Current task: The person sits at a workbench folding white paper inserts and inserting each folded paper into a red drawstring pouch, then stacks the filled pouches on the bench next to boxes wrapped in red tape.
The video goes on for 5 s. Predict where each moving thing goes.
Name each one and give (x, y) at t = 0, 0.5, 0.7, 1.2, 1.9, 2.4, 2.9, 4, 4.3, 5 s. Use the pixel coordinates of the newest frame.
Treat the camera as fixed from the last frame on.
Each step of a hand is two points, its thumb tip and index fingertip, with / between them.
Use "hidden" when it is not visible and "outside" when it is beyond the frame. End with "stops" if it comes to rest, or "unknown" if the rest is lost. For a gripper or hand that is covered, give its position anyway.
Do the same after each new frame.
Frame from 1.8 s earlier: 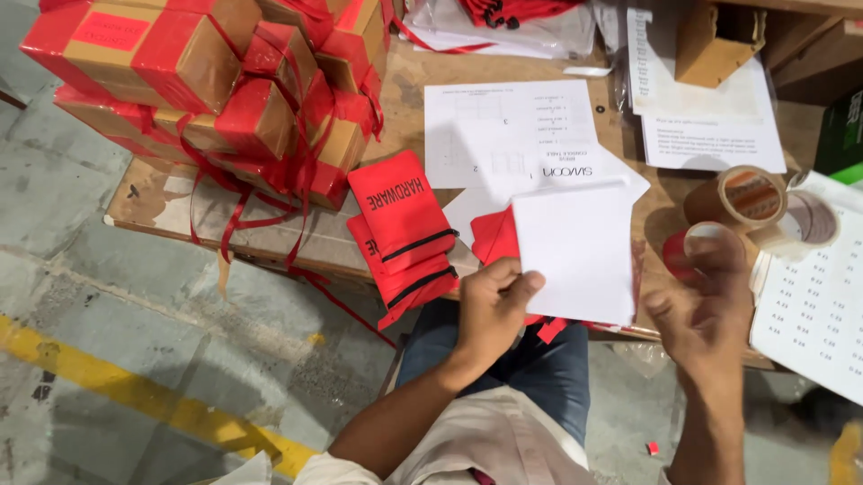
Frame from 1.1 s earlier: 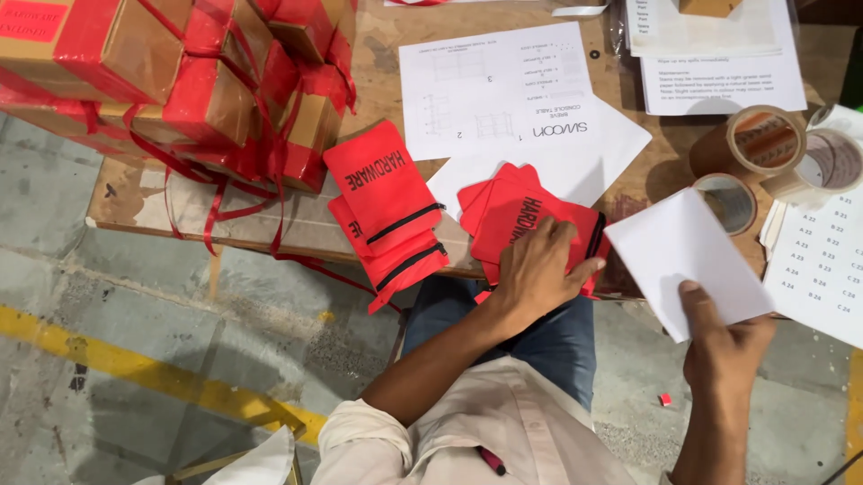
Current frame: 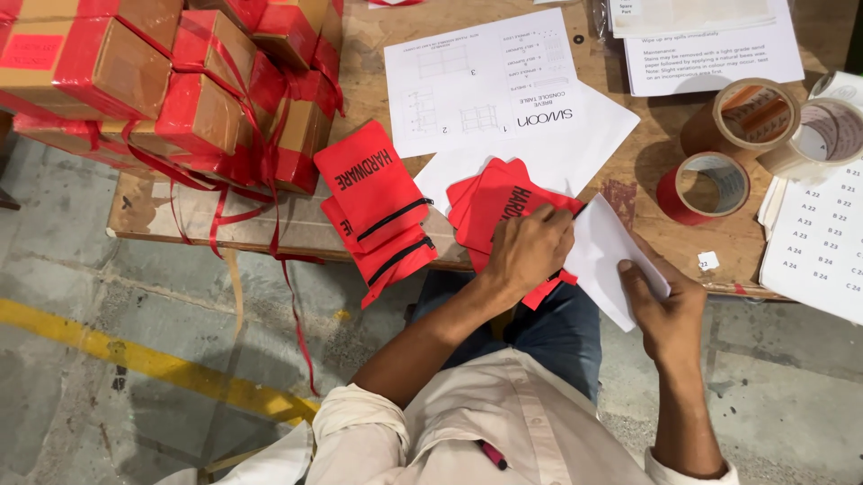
folded white paper: (614, 261) (611, 265) (612, 268) (609, 262) (635, 248) (621, 245) hidden hidden hidden hidden
red HARDWARE drawstring pouch: (515, 216) (546, 179) (546, 182) (569, 179) (588, 193) (598, 216) (565, 180) (502, 180) (504, 181) (425, 185)
left hand: (568, 229)/(558, 234) (576, 218)/(576, 203) (583, 238)/(590, 219) (574, 245)/(580, 228) (601, 273)/(625, 227) (579, 242)/(543, 183) (558, 247)/(562, 239) (519, 230)/(530, 229) (531, 248)/(531, 231) (404, 236)/(364, 205)
right hand: (627, 267)/(634, 238) (614, 270)/(616, 250) (608, 261)/(610, 265) (616, 252)/(631, 265) (614, 263)/(626, 242) (615, 253)/(624, 260) (585, 267)/(593, 259) (528, 270)/(525, 245) (546, 252)/(549, 245) (477, 204)/(483, 193)

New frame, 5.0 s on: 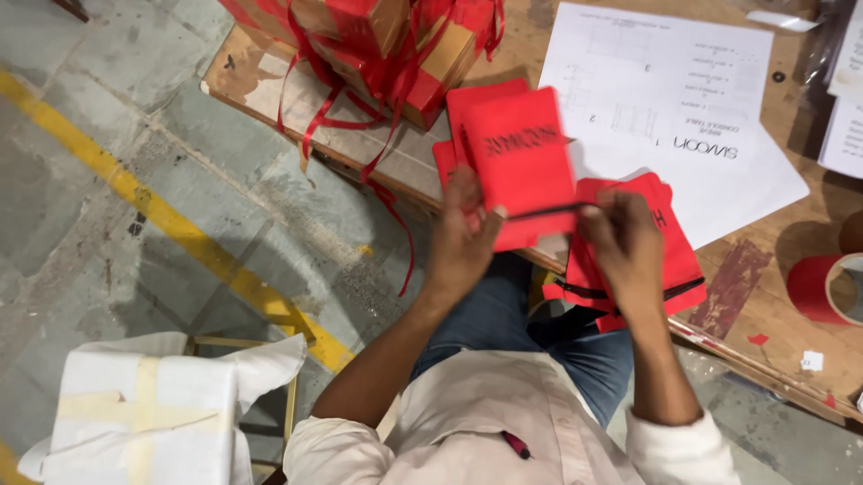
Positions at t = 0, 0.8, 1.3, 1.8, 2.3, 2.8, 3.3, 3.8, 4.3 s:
red HARDWARE drawstring pouch: (522, 164) (501, 105) stops
red HARDWARE drawstring pouch: (661, 236) (649, 229) (680, 201) (719, 157) stops
Swoon console table assembly sheet: (654, 88) (654, 88) (654, 88) (654, 88) (696, 30) outside outside outside outside
left hand: (503, 216)/(471, 167) (477, 202)/(469, 172) (558, 242)/(571, 225) (670, 149)/(684, 109) (676, 152)/(678, 112) (678, 125)/(700, 96) (692, 102)/(684, 100) (673, 67)/(684, 60) outside
right hand: (594, 212)/(600, 201) (615, 237)/(650, 205) (710, 219)/(720, 217) (730, 140)/(760, 124) (754, 90)/(748, 90) (710, 114)/(691, 111) (729, 109)/(765, 85) (805, 35)/(764, 23) outside

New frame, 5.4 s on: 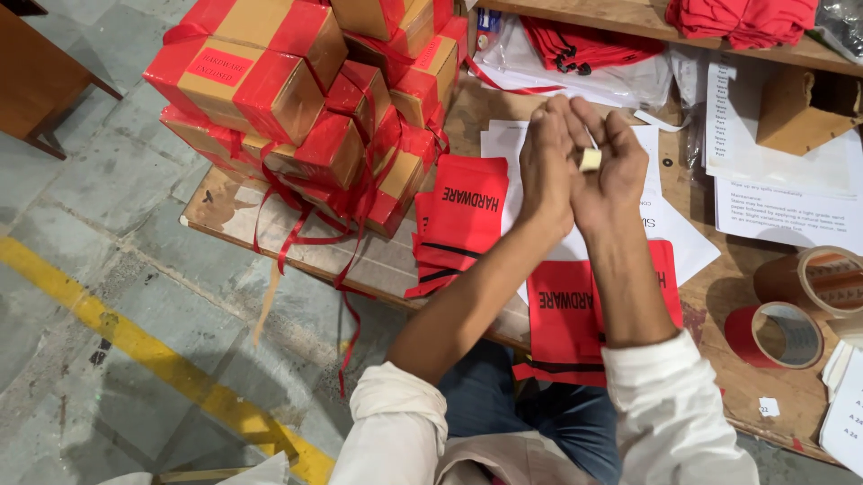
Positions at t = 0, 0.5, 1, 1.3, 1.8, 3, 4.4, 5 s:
Swoon care instructions sheet: (789, 213) (789, 213) (789, 213) (789, 213) (789, 213) (789, 213) (789, 231) (839, 216)
small cream tape roll: (589, 160) (605, 252) (629, 395) outside outside hidden hidden hidden
left hand: (543, 112)/(558, 99) outside/(695, 476) outside outside/(655, 444) (540, 407)/(525, 355) (687, 267)/(687, 255) (732, 242)/(728, 225) (724, 216)/(743, 197)
right hand: (618, 121)/(581, 107) (718, 439)/(676, 350) outside (706, 483)/(658, 413) (857, 476)/(710, 390) (719, 275)/(731, 245) (809, 271)/(801, 255) (822, 267)/(819, 256)

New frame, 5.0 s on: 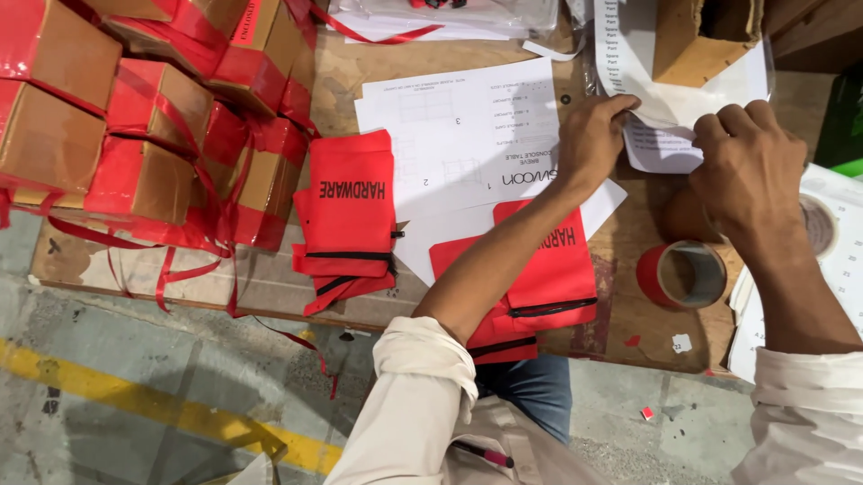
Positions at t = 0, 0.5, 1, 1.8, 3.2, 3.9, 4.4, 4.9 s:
Swoon console table assembly sheet: (462, 135) (462, 135) (462, 135) (462, 135) (449, 150) (536, 106) (567, 361) (580, 367)
Swoon care instructions sheet: (681, 131) (731, 97) (642, 365) outside (608, 387) (692, 350) (747, 385) (718, 361)
left hand: (617, 121)/(629, 94) (609, 102)/(620, 89) (538, 286)/(533, 252) (556, 413)/(533, 300) (520, 132)/(526, 88) (531, 23)/(559, 10) (679, 304)/(713, 303) (515, 281)/(451, 183)
right hand: (715, 154)/(709, 143) (852, 149)/(840, 137) (727, 446)/(733, 405) (668, 464)/(670, 437) (638, 430)/(634, 414) (684, 414)/(690, 389) (670, 387)/(653, 364) (682, 392)/(687, 371)

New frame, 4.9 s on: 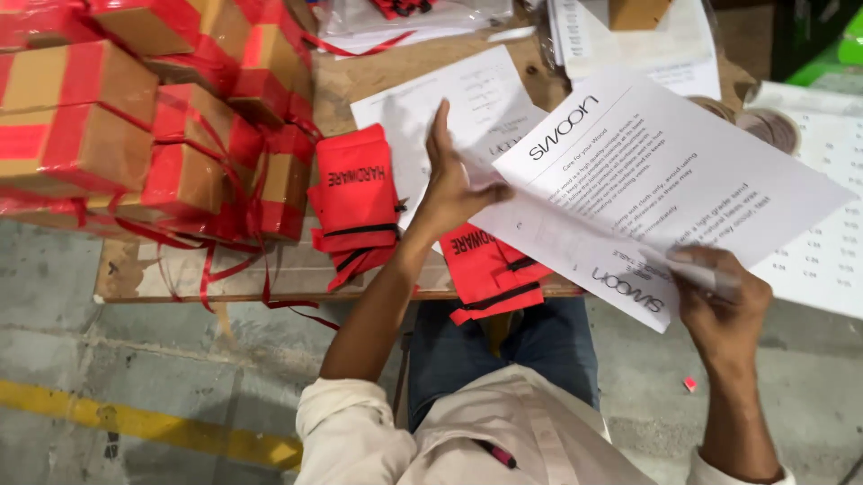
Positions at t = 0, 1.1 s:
Swoon console table assembly sheet: (573, 245) (531, 181)
Swoon care instructions sheet: (667, 175) (551, 173)
left hand: (515, 196)/(447, 106) (423, 178)/(400, 158)
right hand: (681, 277)/(683, 256) (607, 181)/(640, 144)

